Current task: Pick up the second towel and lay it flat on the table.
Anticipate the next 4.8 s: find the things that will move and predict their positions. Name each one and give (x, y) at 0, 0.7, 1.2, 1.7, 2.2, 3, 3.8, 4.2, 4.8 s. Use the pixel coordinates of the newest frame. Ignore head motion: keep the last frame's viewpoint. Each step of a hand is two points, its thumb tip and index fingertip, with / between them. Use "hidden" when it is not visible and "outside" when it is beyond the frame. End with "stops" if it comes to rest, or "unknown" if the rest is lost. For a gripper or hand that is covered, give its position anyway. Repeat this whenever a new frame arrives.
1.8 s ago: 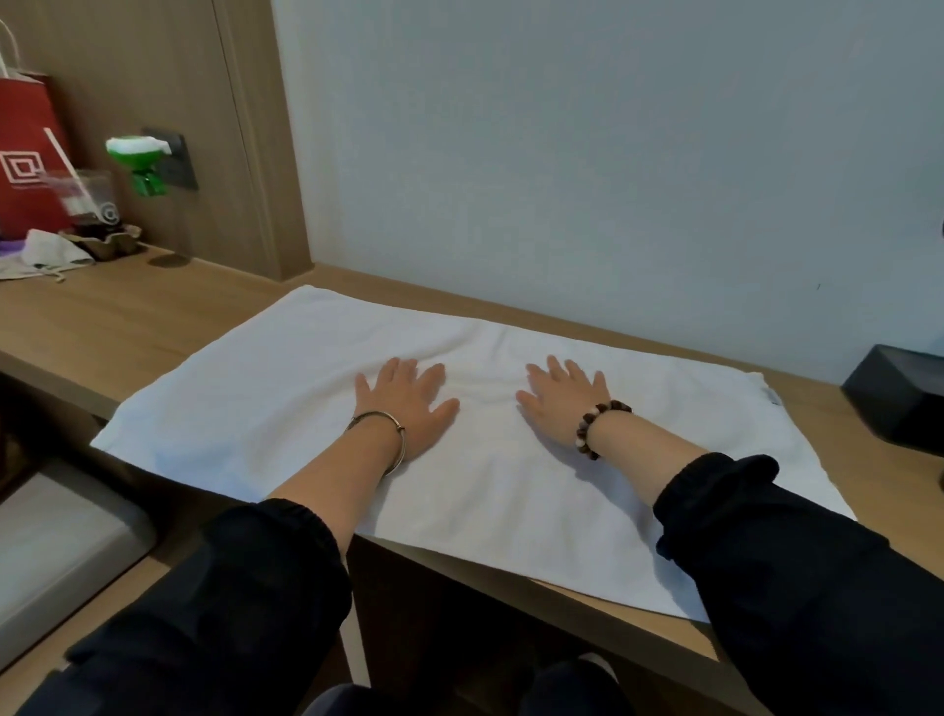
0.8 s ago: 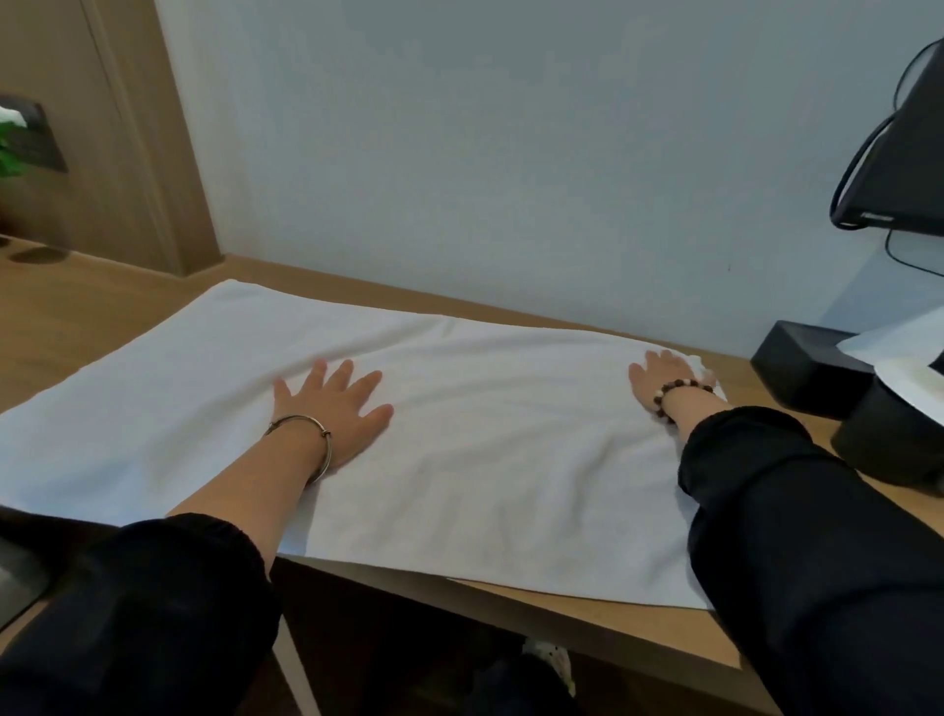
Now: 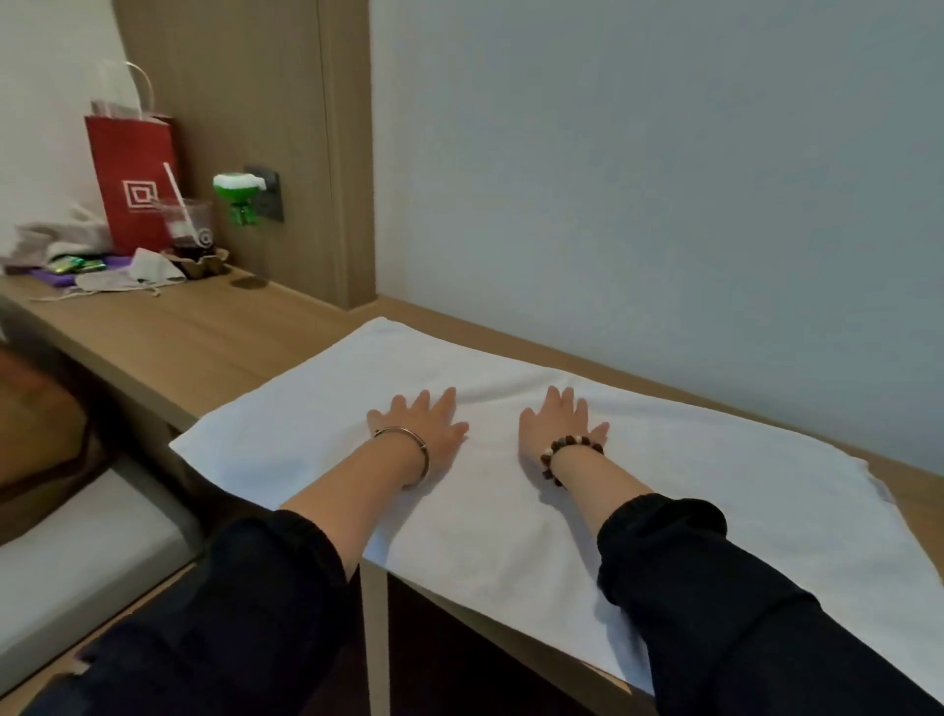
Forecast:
white towel: (509, 480) (509, 480) (499, 489) (580, 509) (579, 479) (580, 470) (563, 477) (540, 454) (539, 450)
left hand: (455, 424)/(447, 384) (397, 394)/(392, 378) (242, 427)/(208, 432) (590, 435)/(573, 444) (582, 560)/(586, 495) (566, 433)/(561, 454) (549, 462)/(513, 464) (540, 468)/(513, 414) (468, 429)/(488, 417)
right hand: (533, 413)/(554, 390) (518, 418)/(534, 397) (442, 446)/(459, 413) (676, 360)/(660, 372) (599, 449)/(620, 428) (644, 370)/(638, 382) (643, 451)/(651, 472) (648, 461)/(665, 426) (693, 479)/(685, 482)

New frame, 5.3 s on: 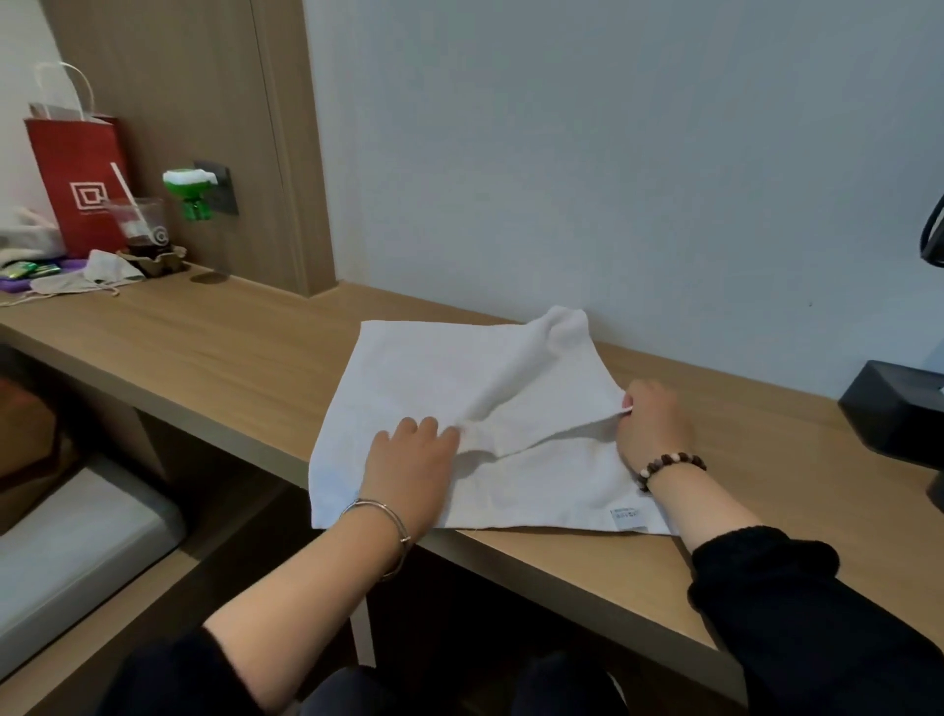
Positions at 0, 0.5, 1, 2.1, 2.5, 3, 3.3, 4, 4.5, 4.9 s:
white towel: (487, 418) (493, 396) (473, 404) (473, 399) (461, 393) stops
left hand: (437, 478)/(444, 444) (429, 409)/(443, 386) (404, 414)/(412, 386) (547, 402)/(543, 422) (522, 388)/(535, 392) (550, 411)/(564, 418) (562, 414)/(574, 426) (563, 420)/(581, 436) (588, 443)/(587, 451) (578, 440)/(572, 465)
right hand: (642, 407)/(628, 411) (635, 457)/(617, 433) (614, 420)/(600, 418) (587, 465)/(598, 450) (567, 494)/(556, 491) (593, 413)/(590, 415) (587, 414)/(587, 419) (591, 412)/(593, 424) (589, 414)/(590, 420) (589, 427)/(578, 418)

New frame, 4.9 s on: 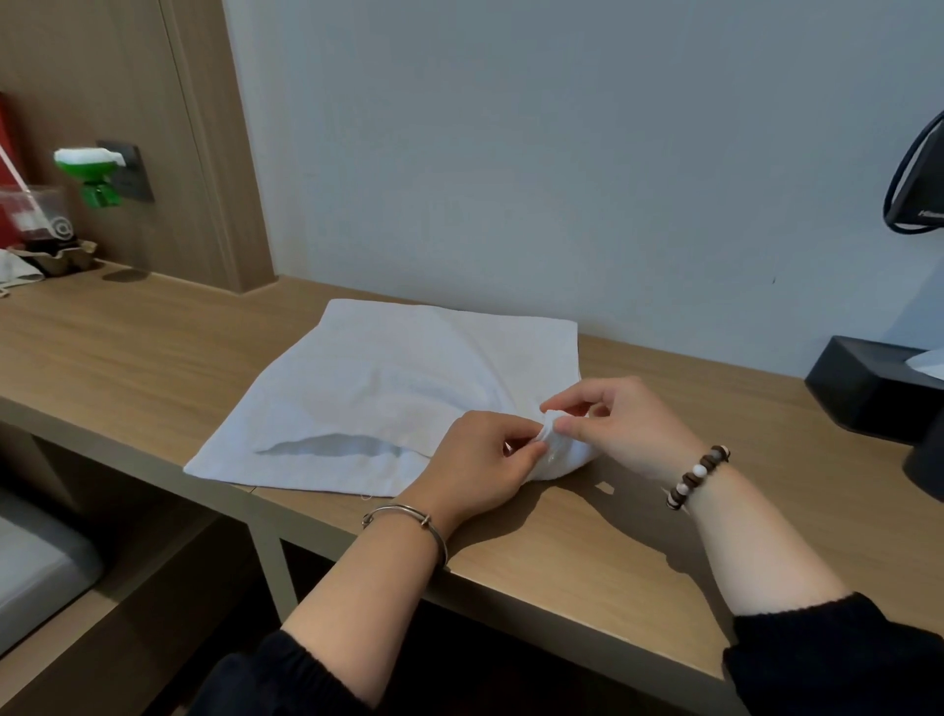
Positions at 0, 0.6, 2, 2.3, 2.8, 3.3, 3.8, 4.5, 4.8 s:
white towel: (409, 388) (399, 381) (393, 392) (389, 401) (388, 409) (390, 415) (384, 357) (362, 321) (363, 289)
left hand: (540, 433)/(535, 463) (505, 412)/(496, 417) (402, 310)/(399, 300) (398, 291)/(381, 317) (393, 285)/(389, 319) (404, 297)/(379, 324) (404, 299)/(378, 308) (411, 127)/(420, 140) (304, 123)/(342, 138)
right hand: (551, 418)/(539, 408) (536, 364)/(537, 358) (438, 256)/(435, 261) (401, 281)/(416, 254) (420, 288)/(425, 294) (400, 300)/(408, 289) (412, 194)/(403, 193) outside outside

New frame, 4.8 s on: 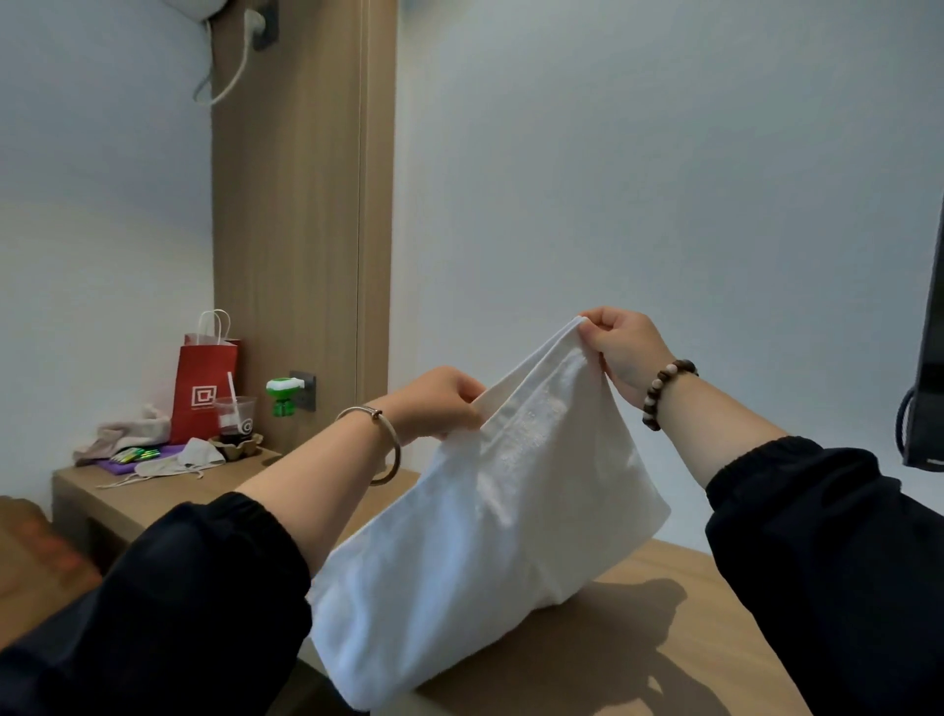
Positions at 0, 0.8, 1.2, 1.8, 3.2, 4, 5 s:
white towel: (494, 517) (533, 520) (537, 526) (526, 521) (460, 430) (475, 616) (484, 660)
left hand: (469, 420)/(488, 426) (517, 418)/(497, 440) (529, 424)/(508, 426) (457, 481)/(425, 470) (340, 394)/(348, 397) (407, 604)/(405, 627) (481, 604)/(462, 569)
right hand: (576, 323)/(570, 327) (609, 307)/(604, 313) (631, 315)/(625, 320) (668, 311)/(661, 312) (609, 373)/(599, 370) (555, 633)/(566, 651) (632, 559)/(624, 546)

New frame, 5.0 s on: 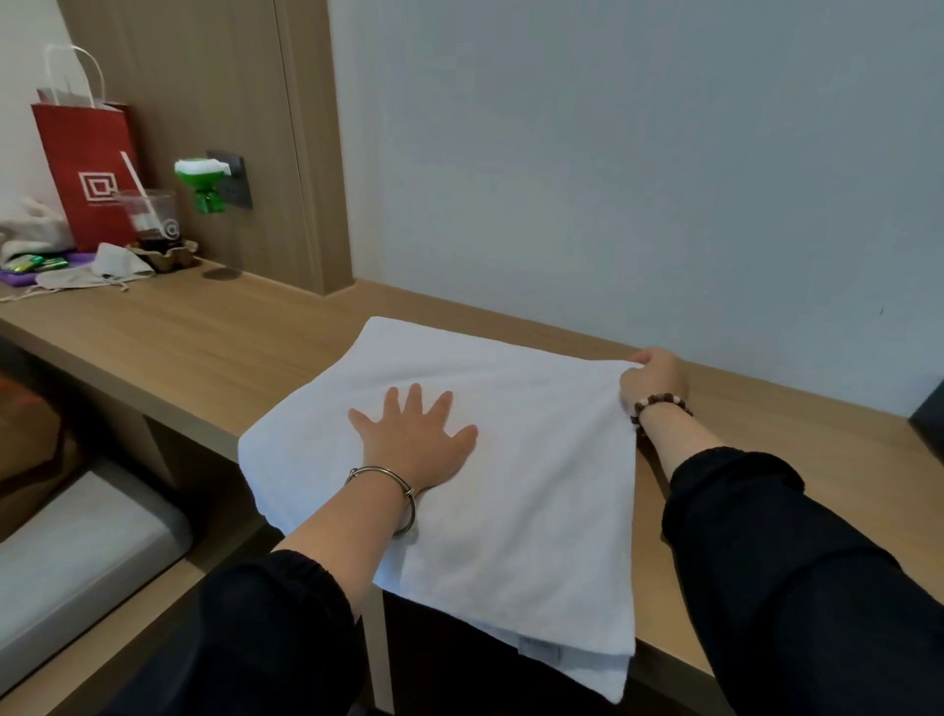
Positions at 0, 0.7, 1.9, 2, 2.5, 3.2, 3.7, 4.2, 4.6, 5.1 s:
white towel: (472, 472) (484, 433) (508, 407) (509, 407) (523, 416) stops
left hand: (469, 423)/(447, 387) (488, 386)/(474, 359) (474, 428)/(470, 398) (472, 425)/(466, 394) (502, 466)/(506, 440) (511, 493)/(510, 473) (511, 490)/(508, 474) (514, 487)/(510, 465) (504, 486)/(489, 497) (523, 508)/(509, 511)
right hand: (641, 376)/(632, 362) (548, 399)/(566, 376) (584, 445)/(572, 452) (575, 439)/(565, 442) (566, 480)/(544, 479) (554, 525)/(554, 529) (553, 523)/(549, 525) (551, 553)/(537, 534) (562, 533)/(560, 534) (572, 537)/(561, 534)

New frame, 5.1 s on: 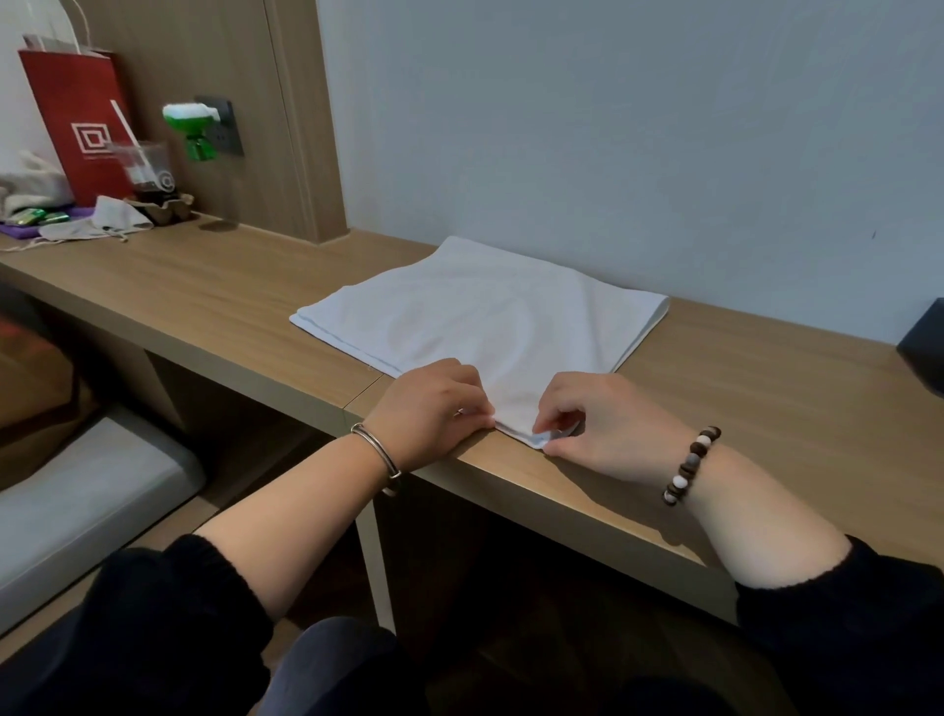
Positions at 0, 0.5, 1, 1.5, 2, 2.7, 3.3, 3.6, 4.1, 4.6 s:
white towel: (490, 322) (486, 326) (503, 340) (502, 341) (499, 353) (495, 355) (505, 351) stops
left hand: (497, 416)/(485, 422) (523, 420)/(536, 418) (586, 430)/(593, 426) (573, 422)/(572, 436) (571, 364)/(555, 326) (587, 392)/(578, 352) (579, 391)/(569, 352) (583, 400)/(579, 391) (612, 485)/(596, 481) (609, 466)/(585, 478)
right hand: (543, 440)/(532, 437) (579, 411)/(571, 416) (623, 373)/(618, 387) (615, 386)/(613, 379) (669, 335)/(670, 337) (693, 318)/(700, 327) (594, 378)/(607, 352) (592, 386)/(604, 355) (596, 385)/(603, 361) (622, 359)/(628, 361)

